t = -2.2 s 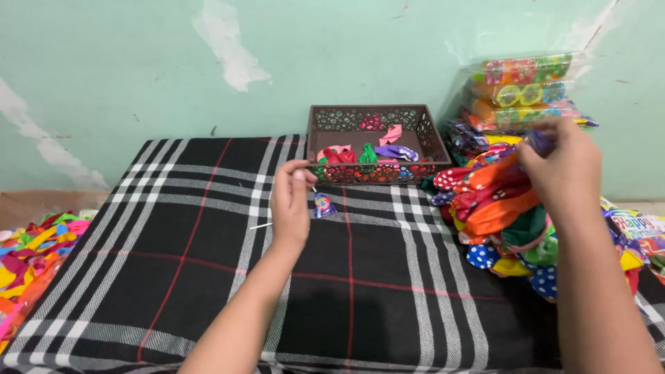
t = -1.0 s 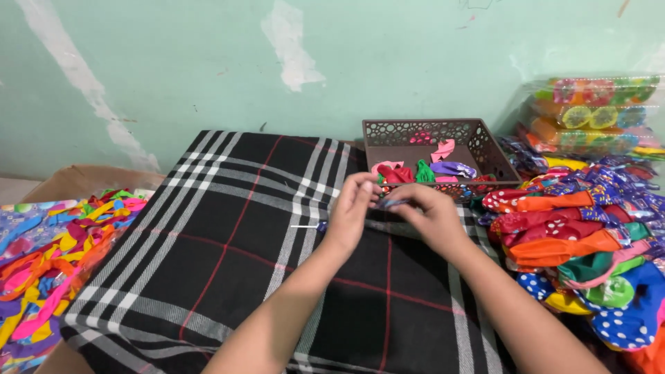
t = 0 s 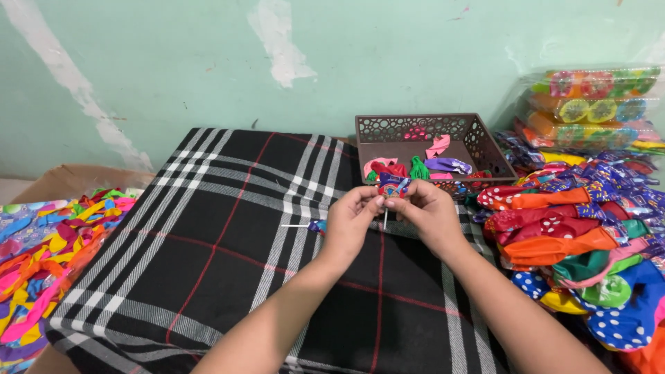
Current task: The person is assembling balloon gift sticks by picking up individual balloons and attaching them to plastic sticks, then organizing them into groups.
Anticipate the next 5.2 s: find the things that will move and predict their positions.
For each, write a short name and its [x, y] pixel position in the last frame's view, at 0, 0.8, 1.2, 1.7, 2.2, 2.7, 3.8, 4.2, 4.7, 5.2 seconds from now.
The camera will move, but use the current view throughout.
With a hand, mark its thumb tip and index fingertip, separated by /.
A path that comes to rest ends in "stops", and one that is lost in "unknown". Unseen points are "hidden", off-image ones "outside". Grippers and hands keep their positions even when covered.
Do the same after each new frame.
brown plastic basket: [430, 152] [430, 152] [430, 155] [421, 138] [410, 161] stops
purple-wrapped lollipop: [392, 188] [390, 183] [404, 199] [415, 164] [381, 197] [373, 215] [427, 172] [404, 186] [393, 176] [395, 177]
red balloon: [389, 168] [389, 168] [389, 168] [389, 168] [389, 168] [392, 169] [387, 222] [379, 221] [377, 229] [379, 233]
left hand: [380, 198]/[381, 192] [389, 204]/[388, 201] [385, 219]/[388, 212] [366, 195]/[362, 181] [284, 138]/[287, 130] [389, 177]/[385, 172] [397, 203]/[394, 178] [393, 201]/[390, 176] [388, 198]/[377, 171] [390, 199]/[376, 172]
right hand: [389, 202]/[400, 200] [391, 194]/[394, 182] [414, 201]/[416, 196] [424, 170]/[428, 163] [387, 204]/[388, 199] [384, 213]/[383, 208] [425, 181]/[431, 174] [396, 196]/[401, 194] stops

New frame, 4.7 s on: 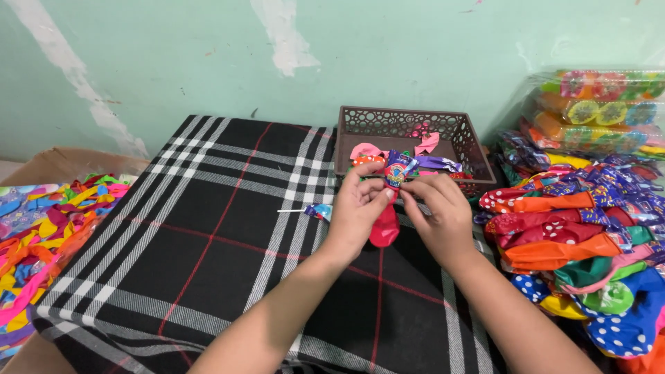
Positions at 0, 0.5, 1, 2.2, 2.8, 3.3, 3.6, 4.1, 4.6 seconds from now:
purple-wrapped lollipop: [398, 170] [400, 171] [416, 194] [435, 186] [444, 180] [549, 166] [604, 191] [609, 204] [615, 220]
purple-wrapped lollipop: [317, 211] [317, 211] [317, 211] [317, 211] [317, 211] [317, 211] [324, 212] [336, 214] [404, 190]
red balloon: [384, 224] [386, 228] hidden [401, 212] [410, 208] [487, 205] [550, 220] [556, 225] [566, 232]
left hand: [391, 193]/[381, 165] [393, 194]/[380, 165] [386, 208]/[393, 177] [398, 212]/[398, 188] [399, 209]/[399, 226] [384, 191]/[395, 187] [347, 176]/[354, 170] [330, 217]/[327, 216] [391, 185]/[387, 183]
right hand: [401, 190]/[402, 186] [404, 191]/[404, 188] [390, 208]/[396, 202] [417, 192]/[416, 187] [423, 184]/[424, 173] [509, 167]/[526, 137] [583, 193]/[614, 176] [485, 187]/[487, 179] [402, 194]/[401, 196]

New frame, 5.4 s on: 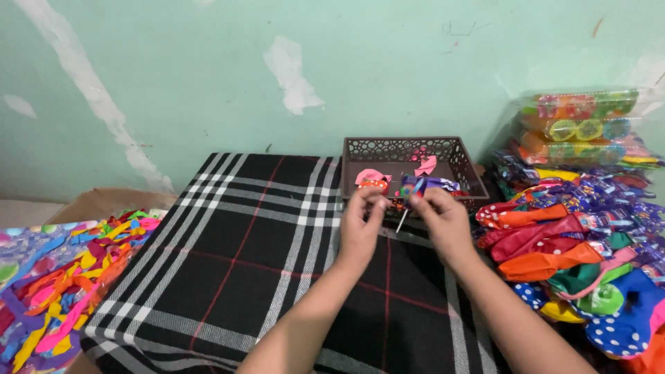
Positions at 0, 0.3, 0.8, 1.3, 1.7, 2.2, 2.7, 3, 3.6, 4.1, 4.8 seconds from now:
purple-wrapped lollipop: [412, 190] [391, 158] [397, 158] [426, 211] [447, 196] [464, 195] [448, 202] [428, 215] [427, 219] [435, 220] [440, 214]
pink balloon: [370, 176] [370, 176] [386, 199] [402, 223] [415, 241] [409, 255] stops
left hand: [383, 202]/[383, 189] [336, 189]/[339, 180] [383, 208]/[377, 181] [418, 234]/[415, 236] [407, 228]/[412, 223] [414, 229]/[421, 226] [413, 232]/[416, 223] [413, 233]/[414, 226] [413, 229]/[413, 223] [411, 236]/[409, 201] [415, 227]/[421, 221]
right hand: [413, 199]/[413, 207] [394, 166]/[396, 168] [395, 167]/[397, 177] [432, 218]/[429, 223] [446, 201]/[443, 211] [455, 202]/[454, 204] [437, 212]/[439, 214] [422, 223]/[425, 218] [419, 227]/[421, 223] [412, 240]/[413, 227] [423, 227]/[426, 205]

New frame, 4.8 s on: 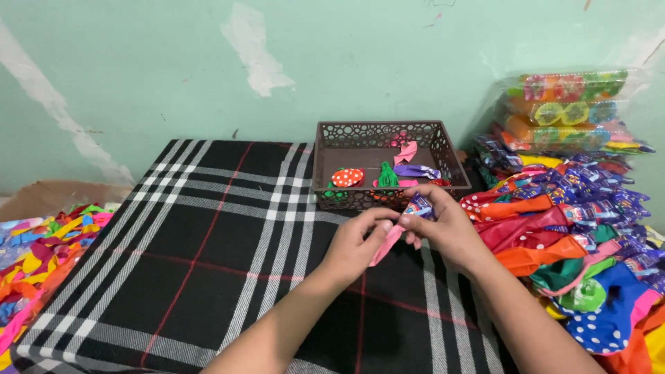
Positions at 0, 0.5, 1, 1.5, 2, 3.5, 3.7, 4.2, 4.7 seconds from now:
purple-wrapped lollipop: [418, 209] [403, 223] [408, 210] [392, 196] [397, 198] [407, 212] [408, 210] [404, 185] [400, 155]
pink balloon: [387, 244] [378, 276] [385, 258] [382, 245] [385, 245] [384, 230] [386, 227] [375, 170] [390, 174]
bunch of balloon lollipops: [555, 239] [555, 239] [555, 239] [555, 239] [555, 239] [555, 239] [555, 239] [555, 239] [568, 241]
left hand: [391, 222]/[398, 215] [392, 231]/[392, 225] [397, 231]/[399, 219] [383, 215]/[383, 201] [386, 218]/[387, 206] [385, 233]/[389, 227] [385, 232]/[386, 224] [381, 162]/[381, 132] [540, 214]/[522, 179]
right hand: [400, 221]/[404, 196] [406, 221]/[391, 212] [407, 210]/[410, 193] [392, 215]/[391, 211] [405, 209]/[408, 208] [402, 219]/[403, 217] [403, 214]/[402, 211] [452, 156]/[464, 140] outside

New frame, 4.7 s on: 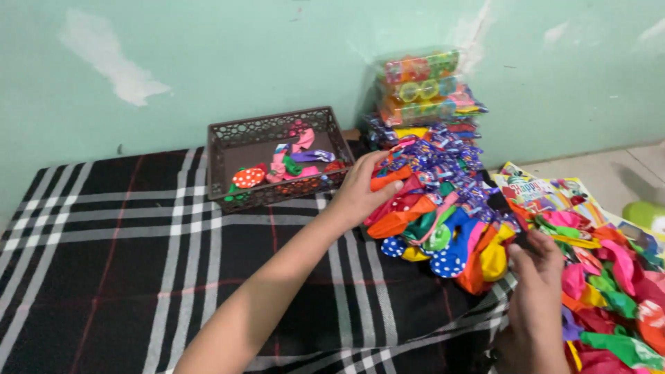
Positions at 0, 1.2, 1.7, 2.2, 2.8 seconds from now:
bunch of balloon lollipops: [424, 197] [418, 154] [269, 135] [274, 150] [272, 153]
left hand: [399, 182]/[388, 153] [434, 146]/[405, 117] [264, 98]/[235, 104] [282, 134]/[250, 108] [421, 245]/[423, 190]
right hand: [515, 248]/[535, 233] [415, 165]/[466, 126] [280, 125]/[297, 93] [331, 137]/[337, 111] [432, 249]/[453, 203]

